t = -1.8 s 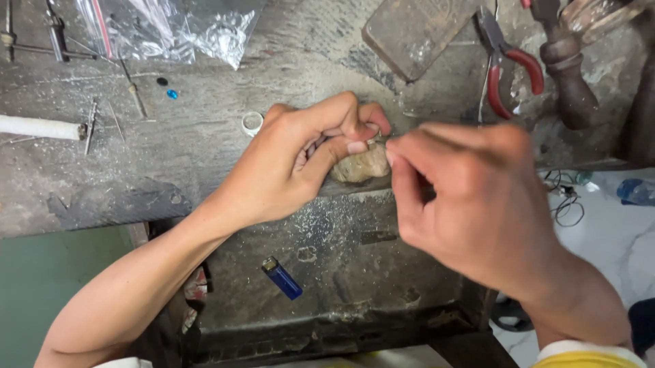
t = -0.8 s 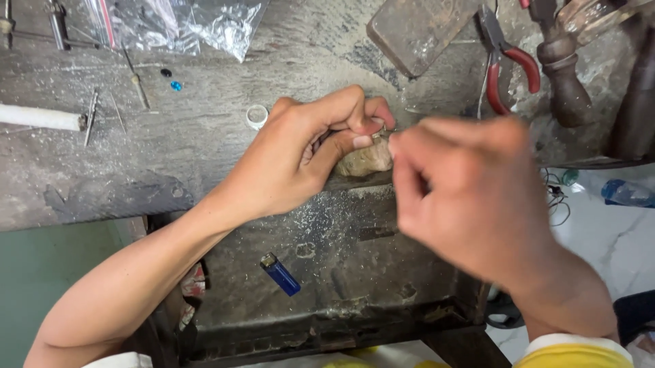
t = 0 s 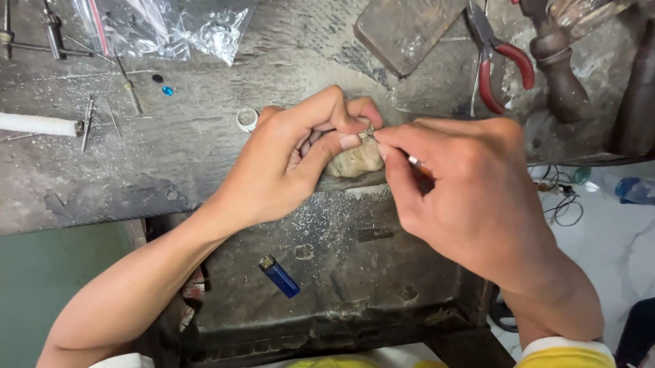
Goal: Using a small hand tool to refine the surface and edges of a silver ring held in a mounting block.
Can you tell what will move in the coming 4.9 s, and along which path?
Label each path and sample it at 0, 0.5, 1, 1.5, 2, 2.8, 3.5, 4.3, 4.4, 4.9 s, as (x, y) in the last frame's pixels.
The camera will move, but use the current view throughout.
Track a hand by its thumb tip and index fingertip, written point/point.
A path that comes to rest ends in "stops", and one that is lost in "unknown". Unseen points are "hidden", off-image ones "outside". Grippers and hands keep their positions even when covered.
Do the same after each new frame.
wooden-handled graver: (413, 160) (421, 161) (417, 161) (412, 161) (415, 155) (417, 158) (419, 161) (416, 157) (413, 160) (416, 148)
left hand: (351, 134)/(331, 144) (357, 129)/(355, 133) (354, 129)/(345, 137) (352, 134)/(334, 143) (346, 138)/(340, 148) (349, 134)/(333, 144) (350, 126)/(347, 133) (353, 126)/(339, 135) (353, 129)/(341, 138) (352, 134)/(341, 144)
right hand: (387, 143)/(383, 153) (394, 139)/(380, 138) (390, 138)/(386, 154) (384, 142)/(381, 152) (388, 142)/(379, 158) (389, 134)/(405, 180) (392, 139)/(379, 136) (386, 138)/(385, 151) (384, 141)/(381, 150) (386, 136)/(380, 160)

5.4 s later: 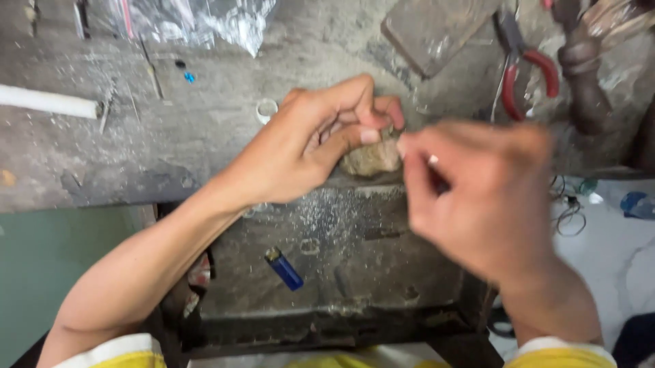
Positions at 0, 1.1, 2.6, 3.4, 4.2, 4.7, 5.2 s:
wooden-handled graver: (434, 160) (438, 169) (433, 162) (431, 162) (438, 166) stops
left hand: (375, 134)/(361, 148) (380, 127)/(377, 132) (380, 130)/(368, 138) (385, 130)/(369, 139) (388, 133)/(373, 144) (385, 129)/(387, 132) (381, 125)/(384, 128)
right hand: (405, 144)/(398, 163) (412, 151)/(401, 137) (409, 142)/(405, 160) (408, 138)/(409, 160) (412, 141)/(410, 176) (417, 143)/(406, 140) (416, 142)/(404, 136)

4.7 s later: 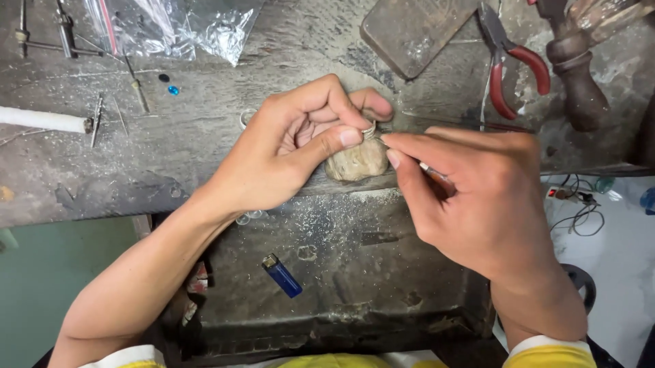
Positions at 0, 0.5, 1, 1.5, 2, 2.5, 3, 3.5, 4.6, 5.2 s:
wooden-handled graver: (425, 167) (420, 167) (420, 160) (429, 161) outside outside stops
thin red-handled needle tool: (486, 125) (486, 125) (486, 125) (486, 125) (484, 122) (481, 120) (479, 118) (466, 118) (464, 129) (464, 127)
left hand: (358, 132)/(360, 135) (355, 128)/(359, 131) (353, 118)/(362, 115) (356, 119)/(365, 116) (361, 126)/(365, 120) (358, 133)/(373, 114) (358, 129)/(373, 112) (358, 128)/(374, 114) (361, 129)/(380, 118) (357, 122)/(381, 114)
right hand: (394, 145)/(383, 142) (393, 144)/(382, 138) (387, 140)/(375, 129) (395, 151)/(386, 133) outside (448, 89)/(431, 80) (465, 126)/(439, 104) (454, 125)/(424, 105) (450, 126)/(427, 114) (449, 123)/(427, 109)

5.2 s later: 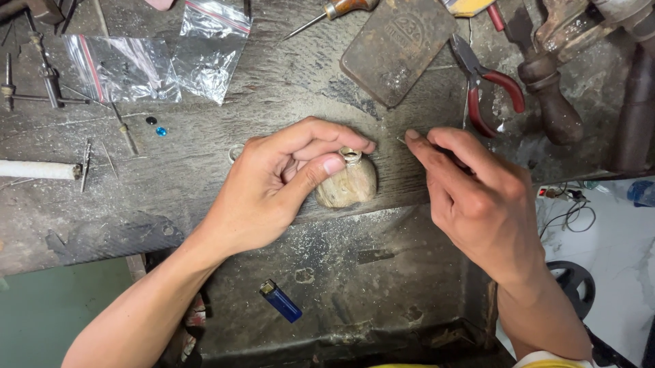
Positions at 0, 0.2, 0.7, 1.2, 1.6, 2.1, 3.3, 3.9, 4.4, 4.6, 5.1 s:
thin red-handled needle tool: (446, 153) (448, 151) (448, 154) (445, 154) (441, 168) (420, 182) (419, 186) (420, 194) (474, 134) (473, 116) (466, 126)
left hand: (342, 158)/(365, 148) (338, 160)/(358, 156) (337, 156)/(354, 155) (337, 155)/(354, 154) (337, 154)/(357, 151) (344, 155)/(364, 149) (347, 153)/(365, 157) stops
right hand: (432, 149)/(409, 137) (434, 149)/(413, 137) (433, 149)/(412, 139) (432, 151)/(411, 138) (423, 166)/(409, 154) (398, 169)/(383, 165) (386, 170)/(374, 164) (392, 178)/(376, 167) (467, 119)/(431, 107) (462, 110)/(426, 94) (442, 133)/(423, 103)

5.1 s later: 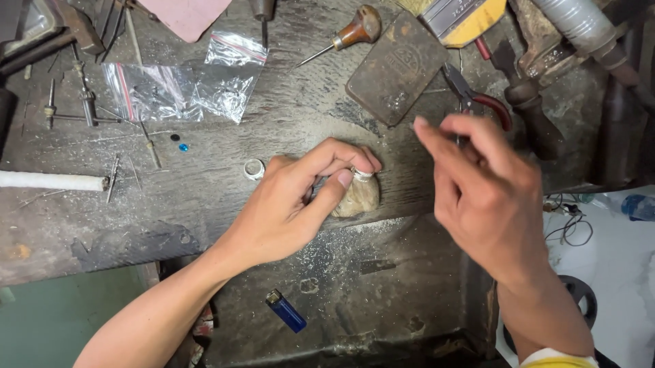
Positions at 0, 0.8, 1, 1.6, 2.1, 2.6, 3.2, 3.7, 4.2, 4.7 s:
thin red-handled needle tool: (460, 142) (438, 166) (437, 170) (443, 167) (440, 163) (438, 169) (440, 167) (443, 169) (441, 167) (431, 195)
left hand: (350, 173)/(371, 169) (354, 186)/(370, 171) (354, 185)/(371, 171) (353, 184)/(369, 172) (354, 186)/(370, 171) (354, 185)/(370, 171) (355, 185)/(371, 170) (358, 186)/(370, 172) (359, 184)/(371, 170) (356, 179)/(369, 168)
right hand: (439, 148)/(420, 122) (425, 171)/(402, 151) (423, 174)/(402, 154) (429, 166)/(408, 153) (427, 165)/(404, 148) (426, 165)/(403, 153) (426, 167)/(404, 150) (427, 167)/(408, 153) (426, 165)/(405, 151) (416, 184)/(397, 178)

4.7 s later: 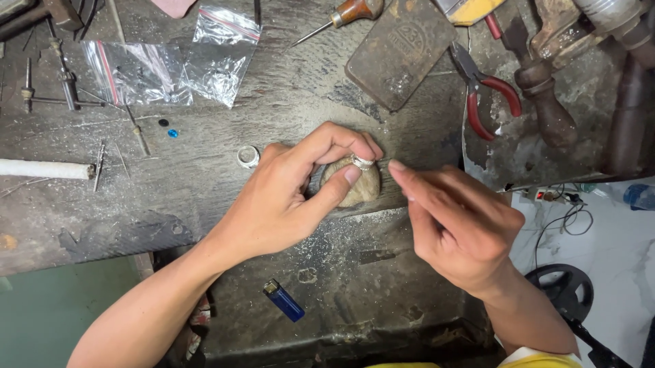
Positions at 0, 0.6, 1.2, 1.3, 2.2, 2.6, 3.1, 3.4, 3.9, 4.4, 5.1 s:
thin red-handled needle tool: (435, 184) (422, 185) (421, 189) (421, 191) (417, 200) (415, 203) (443, 178) (462, 101) (466, 115) (438, 146) (440, 151)
left hand: (355, 167)/(369, 155) (354, 164)/(365, 157) (355, 164)/(364, 158) (354, 163)/(364, 157) (354, 165)/(364, 163) (349, 166)/(364, 168) (356, 168)/(367, 161) stops
right hand: (418, 173)/(399, 166) (397, 170)/(376, 165) (388, 173)/(377, 165) (392, 173)/(376, 165) (399, 185)/(373, 170) (399, 197)/(375, 171) (420, 167)/(404, 152) (449, 94)/(414, 75) (443, 120)/(426, 97) (423, 148)/(400, 130) (427, 155)/(402, 135)

